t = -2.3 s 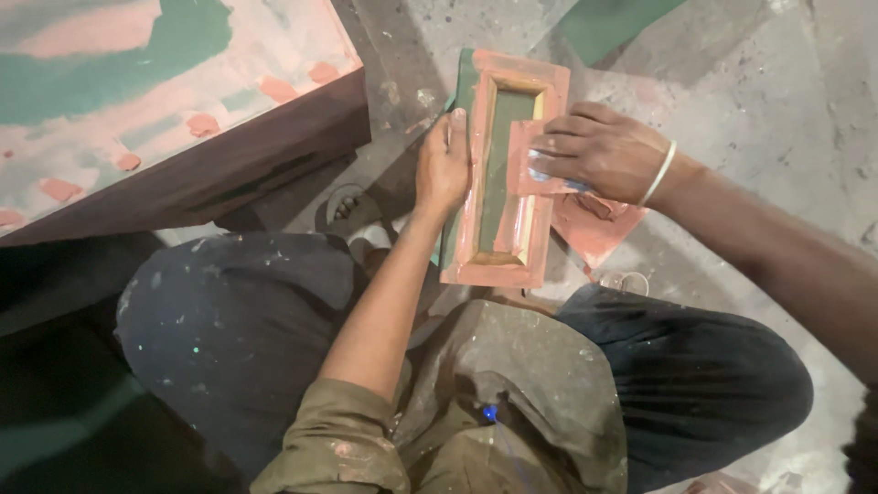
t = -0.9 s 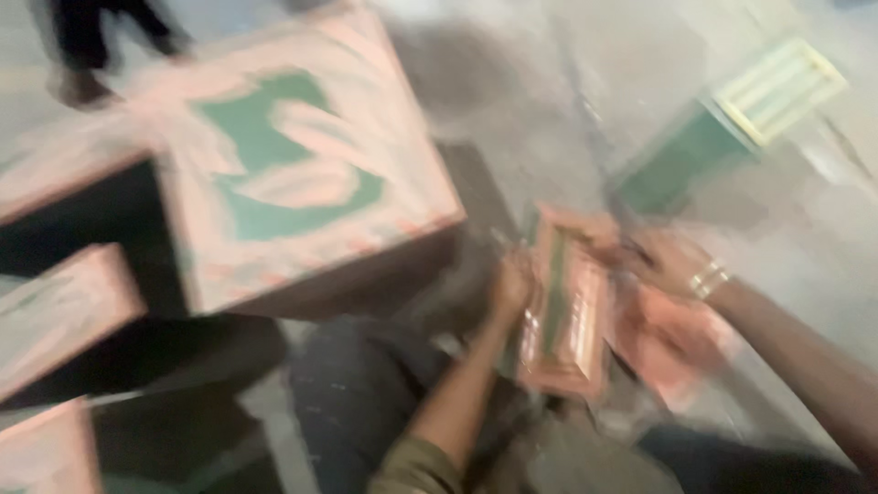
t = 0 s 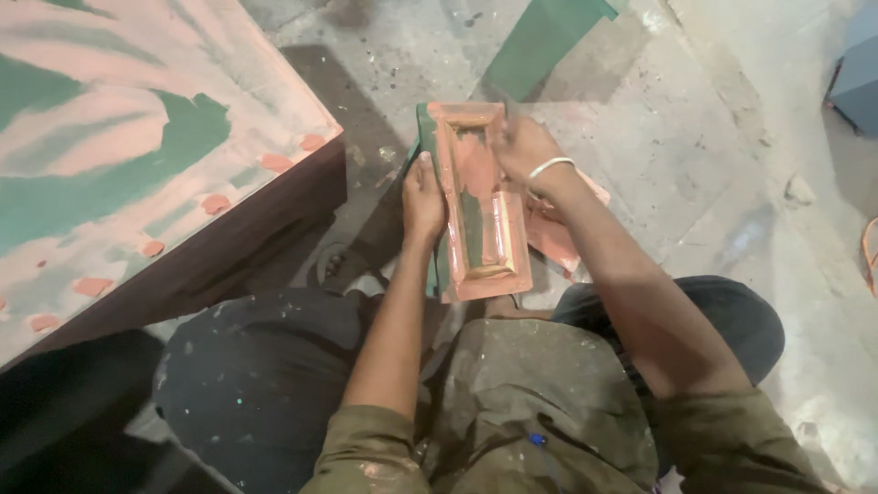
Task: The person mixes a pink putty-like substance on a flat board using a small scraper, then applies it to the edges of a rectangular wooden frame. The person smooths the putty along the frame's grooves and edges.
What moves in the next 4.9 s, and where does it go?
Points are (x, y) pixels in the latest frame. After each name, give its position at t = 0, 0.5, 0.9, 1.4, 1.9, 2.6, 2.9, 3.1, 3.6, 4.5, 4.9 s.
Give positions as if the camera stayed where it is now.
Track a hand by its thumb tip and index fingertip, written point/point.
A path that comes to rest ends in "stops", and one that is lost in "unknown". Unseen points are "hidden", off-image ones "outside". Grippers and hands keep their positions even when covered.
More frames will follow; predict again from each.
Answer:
small flat putty scraper: (480, 159) (492, 161) (480, 191) (511, 206) (492, 219) (548, 189) (541, 206) (542, 211) (562, 181) (581, 238) (557, 282)
left hand: (424, 155)/(436, 154) (419, 152)/(426, 151) (424, 152)/(435, 147) (426, 153)/(436, 147) (427, 151)/(437, 148) (425, 135)/(398, 112) (438, 130)/(408, 110) (433, 133)/(403, 117) (431, 124)/(409, 105) (536, 253)/(566, 202) (514, 264)/(548, 229)
right hand: (491, 130)/(500, 149) (500, 146)/(508, 170) (485, 190)/(478, 182) (506, 208)/(516, 225) (494, 219)/(496, 201) (548, 208)/(546, 201) (530, 217)/(526, 215) (532, 232)/(530, 227) (569, 174)/(564, 175) (646, 185)/(592, 203) (643, 242)/(582, 220)

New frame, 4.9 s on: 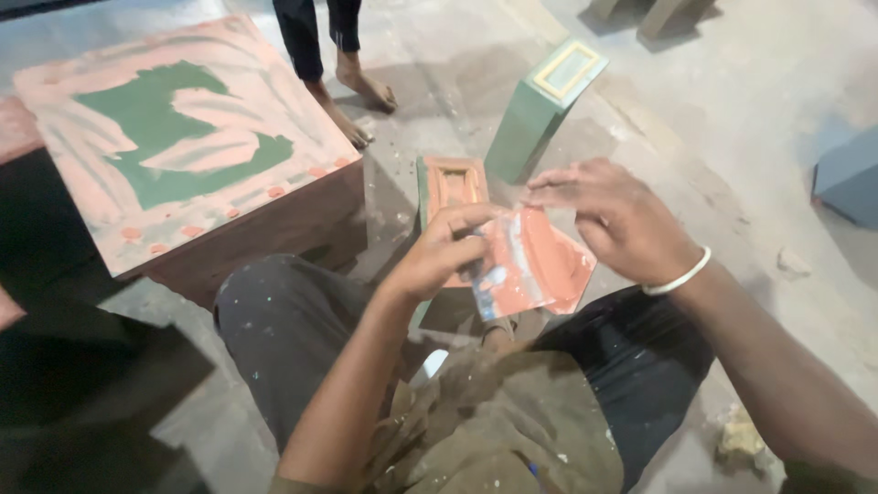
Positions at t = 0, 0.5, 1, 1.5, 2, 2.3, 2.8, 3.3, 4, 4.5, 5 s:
small flat putty scraper: (525, 263) (468, 215) (448, 213) (421, 206) (411, 235) (465, 320) (406, 275) (382, 272) (477, 322) (473, 278) (506, 257)
left hand: (488, 248)/(516, 221) (441, 207)/(470, 180) (422, 208)/(443, 183) (403, 205)/(422, 181) (397, 231)/(417, 212) (444, 300)/(467, 285) (382, 271)/(406, 245) (363, 271)/(383, 244) (459, 301)/(487, 285) (461, 265)/(489, 251) (497, 228)/(510, 233)
right hand: (583, 217)/(529, 197) (542, 233)/(515, 189) (508, 207)/(488, 166) (505, 272)/(479, 227) (515, 334)/(495, 286) (515, 311)/(488, 266) (480, 326)/(448, 283) (532, 317)/(490, 282) (546, 337)/(496, 275) (547, 315)/(518, 247) (553, 257)/(525, 210)

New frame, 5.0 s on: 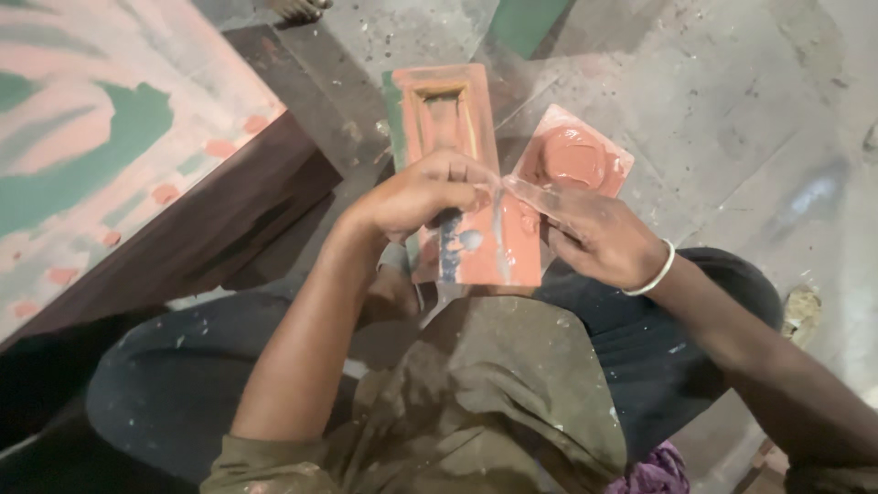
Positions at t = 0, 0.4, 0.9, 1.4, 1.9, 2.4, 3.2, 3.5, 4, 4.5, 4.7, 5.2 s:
small flat putty scraper: (491, 239) (573, 130) (633, 113) (593, 124) (543, 217) (385, 232) (359, 218) (351, 215) (424, 267) (438, 255) (433, 249) (402, 209)
left hand: (477, 202)/(496, 204) (557, 90)/(569, 91) (612, 89)/(625, 93) (566, 102)/(576, 103) (511, 194)/(552, 173) (349, 226)/(373, 197) (325, 221)/(334, 194) (318, 217)/(330, 191) (393, 248)/(424, 225) (412, 236)/(440, 214) (401, 226)/(427, 202) (371, 197)/(394, 171)
right hand: (553, 235)/(514, 179) (621, 195)/(580, 146) (563, 201)/(593, 180) (602, 176)/(625, 142) (638, 214)/(599, 150) (469, 159)/(445, 124) (469, 229)/(429, 190) (475, 287)/(428, 272) (516, 241)/(431, 229) (516, 262)/(458, 214) (498, 246)/(448, 198) (434, 116)/(403, 75)

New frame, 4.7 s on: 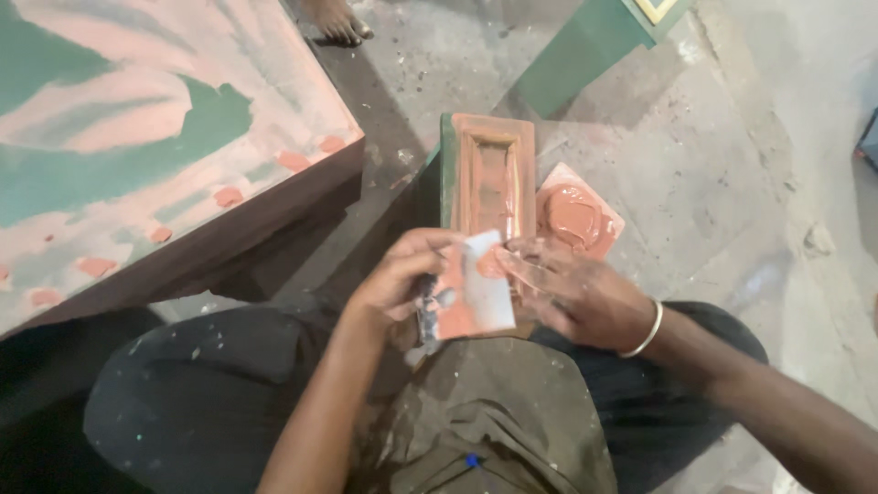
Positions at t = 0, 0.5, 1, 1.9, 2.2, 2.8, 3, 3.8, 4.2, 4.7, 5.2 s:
small flat putty scraper: (466, 288) (438, 246) (444, 243) (476, 275) (470, 265) (438, 257) (460, 289) (401, 294) (388, 286) (446, 381) (380, 309)
left hand: (441, 263)/(466, 244) (411, 230)/(433, 209) (415, 227)/(437, 208) (449, 256)/(470, 230) (441, 247)/(462, 223) (414, 257)/(438, 229) (432, 275)/(453, 250) (365, 284)/(392, 256) (353, 279)/(372, 249) (423, 350)/(455, 336) (352, 300)/(379, 272)
right hand: (535, 296)/(499, 248) (477, 165)/(454, 125) (522, 152)/(498, 119) (562, 273)/(521, 232) (564, 181)/(536, 146) (554, 345)/(523, 300) (564, 351)/(546, 307) (482, 186)/(452, 137) (467, 320)/(453, 255) (500, 396)/(472, 343) (483, 353)/(459, 310)

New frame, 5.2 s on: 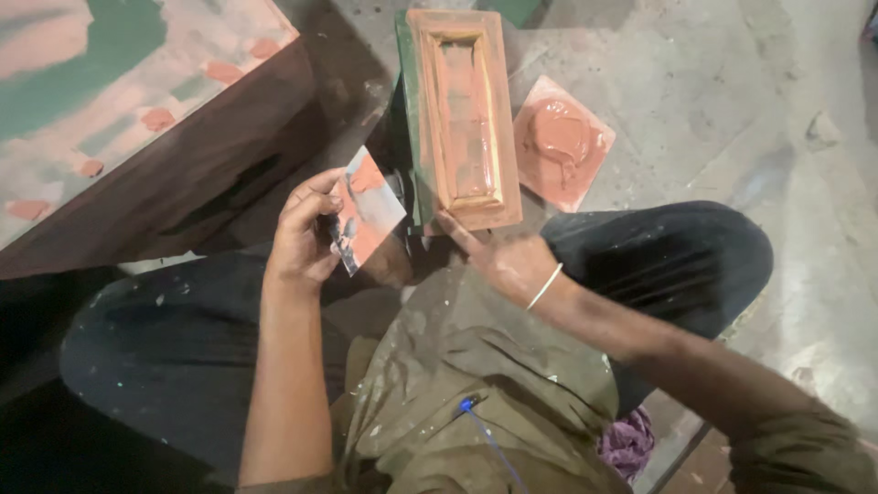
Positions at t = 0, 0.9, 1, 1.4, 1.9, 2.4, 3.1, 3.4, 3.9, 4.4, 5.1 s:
small flat putty scraper: (365, 210) (403, 251) (405, 255) (404, 253) (441, 286) (386, 251) (389, 239) (381, 231) (358, 226) (352, 205) (425, 263)
left hand: (334, 200)/(360, 171) (373, 236)/(401, 211) (376, 238)/(401, 215) (377, 239)/(401, 216) (418, 263)/(444, 245) (355, 236)/(377, 210) (353, 232)/(374, 205) (345, 227)/(366, 195) (328, 220)/(348, 191) (322, 206)/(336, 174) (398, 246)/(425, 227)
right hand: (479, 258)/(451, 215) (509, 226)/(487, 175) (505, 226)/(479, 165) (521, 237)/(498, 197) (514, 296)/(476, 259) (492, 250)/(491, 184) (475, 243)/(470, 179) (464, 278)/(461, 214) (453, 271)/(455, 216) (453, 269)/(443, 213) (501, 243)/(451, 214)

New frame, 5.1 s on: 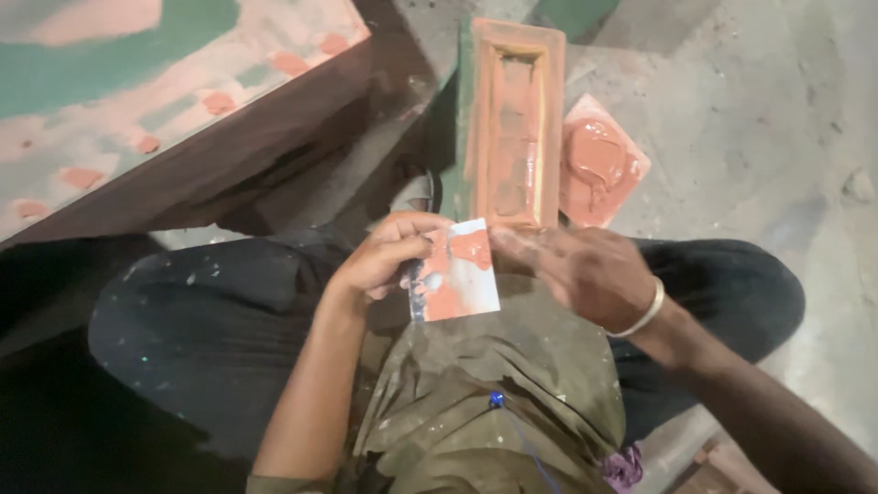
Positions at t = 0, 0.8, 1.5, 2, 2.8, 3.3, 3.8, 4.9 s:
small flat putty scraper: (454, 272) (421, 179) (412, 169) (410, 168) (410, 170) (408, 177) (419, 185) (399, 166)
left hand: (431, 251)/(459, 236) (387, 161)/(408, 151) (381, 154)/(401, 146) (379, 152)/(402, 150) (375, 157)/(395, 143) (376, 154)/(396, 147) (391, 161)/(406, 157) (365, 153)/(381, 153)
right hand: (535, 266)/(493, 229) (504, 96)/(463, 51) (503, 97)/(470, 78) (505, 97)/(472, 67) (522, 118)/(476, 93) (515, 182)/(477, 163) (471, 217)/(420, 186) (488, 261)/(461, 242)

